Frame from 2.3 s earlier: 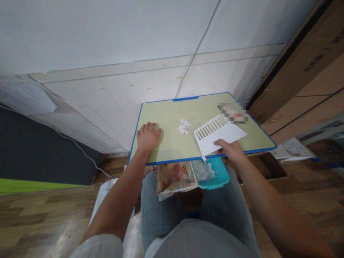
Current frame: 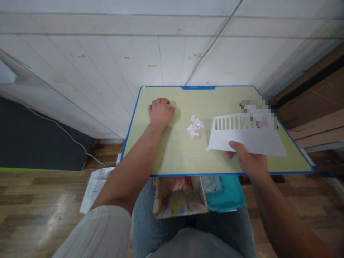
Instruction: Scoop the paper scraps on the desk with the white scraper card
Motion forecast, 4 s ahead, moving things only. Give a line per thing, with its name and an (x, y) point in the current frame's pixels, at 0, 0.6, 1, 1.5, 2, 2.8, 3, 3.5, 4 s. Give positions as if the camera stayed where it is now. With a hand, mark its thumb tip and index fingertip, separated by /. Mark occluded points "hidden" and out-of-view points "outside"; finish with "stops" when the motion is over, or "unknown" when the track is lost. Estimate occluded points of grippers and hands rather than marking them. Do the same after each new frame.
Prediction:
white slotted scraper card: (245, 135) (250, 139) (248, 141) (246, 141) (244, 144) (239, 145) (239, 146) (242, 142) (232, 125)
small white paper scrap: (207, 149) (212, 157) (213, 160) (215, 165) (217, 170) (219, 176) (220, 177) hidden hidden
right hand: (229, 142)/(231, 153) (234, 146)/(238, 159) (232, 148)/(238, 160) (233, 150)/(240, 160) (233, 152)/(241, 161) (231, 154)/(237, 158) (232, 155)/(239, 161) (232, 150)/(238, 158) (217, 132)/(217, 136)

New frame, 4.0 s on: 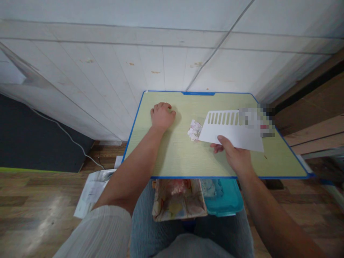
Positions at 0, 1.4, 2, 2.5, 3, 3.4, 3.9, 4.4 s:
white slotted scraper card: (231, 130) (231, 129) (230, 129) (227, 131) (229, 131) (234, 135) (235, 137) (228, 139)
right hand: (217, 136)/(217, 140) (217, 135)/(216, 141) (216, 136)/(216, 150) (214, 138)/(216, 153) (216, 139)/(215, 149) (220, 140)/(221, 149) (222, 143)/(223, 153) (225, 146)/(226, 146)

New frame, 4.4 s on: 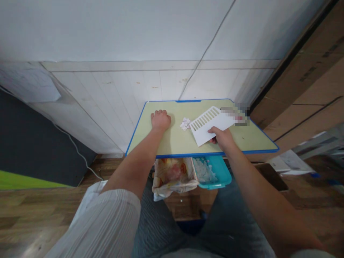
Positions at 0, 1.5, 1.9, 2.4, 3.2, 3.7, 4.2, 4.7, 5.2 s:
white slotted scraper card: (210, 125) (224, 126) (196, 112) (195, 113) (197, 115) (195, 119) (195, 118) (195, 123) (195, 123)
left hand: (167, 116)/(166, 116) (165, 121)/(164, 120) (169, 112)/(169, 109) (170, 112)/(171, 110) stops
right hand: (208, 131)/(210, 132) (214, 130)/(216, 133) (189, 120)/(193, 127) (191, 121)/(196, 128) (194, 122)/(199, 128) (194, 126)/(200, 130) (195, 127)/(202, 131) (200, 133)/(201, 133) (197, 132)/(200, 133)

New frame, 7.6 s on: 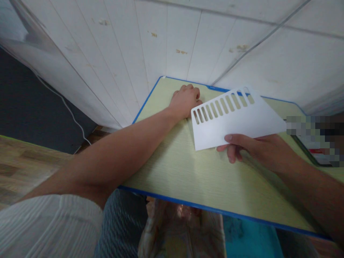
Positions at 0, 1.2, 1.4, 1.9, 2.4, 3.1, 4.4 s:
white slotted scraper card: (234, 120) (255, 129) (269, 136) (268, 134) (261, 142) (258, 147) (259, 156)
small translucent scrap: hidden hidden hidden (229, 174) (241, 186) (247, 194) (255, 210)
right hand: (218, 135)/(223, 152) (247, 149)/(248, 162) (261, 156)/(264, 164) (259, 154)/(258, 166) (265, 160)/(264, 167) (266, 164)/(261, 168) (275, 178)/(269, 182)

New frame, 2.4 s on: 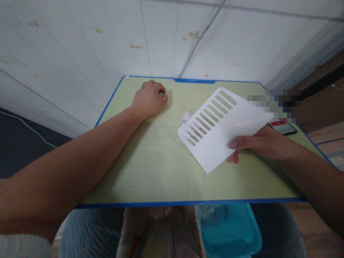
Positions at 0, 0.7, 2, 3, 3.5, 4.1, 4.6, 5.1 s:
white slotted scraper card: (220, 128) (218, 134) (219, 142) (219, 119) (215, 122) (222, 127) (224, 129) (221, 142)
small translucent scrap: (207, 176) (213, 183) (220, 197) (220, 203) stops
right hand: (224, 146)/(226, 152) (225, 150)/(225, 154) (232, 162)/(232, 166) (209, 142)/(215, 158) (210, 147)/(229, 164) (221, 148)/(223, 150) (227, 149)/(231, 153) (229, 161)/(230, 166)

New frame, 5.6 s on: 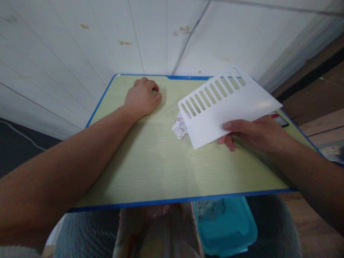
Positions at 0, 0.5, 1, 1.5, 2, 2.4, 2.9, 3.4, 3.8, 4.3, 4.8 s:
white slotted scraper card: (226, 109) (220, 114) (213, 128) (211, 132) (212, 137) (214, 143) (214, 143) (234, 89) (226, 90) (225, 88) (218, 101)
right hand: (218, 126)/(221, 133) (215, 135)/(220, 142) (216, 148)/(220, 153) (216, 154)/(219, 157) (220, 161)/(222, 164) (226, 161)/(229, 165) (224, 162)/(227, 166) (212, 111)/(221, 120) (210, 113)/(219, 123) (208, 111)/(214, 122) (209, 121)/(219, 130)

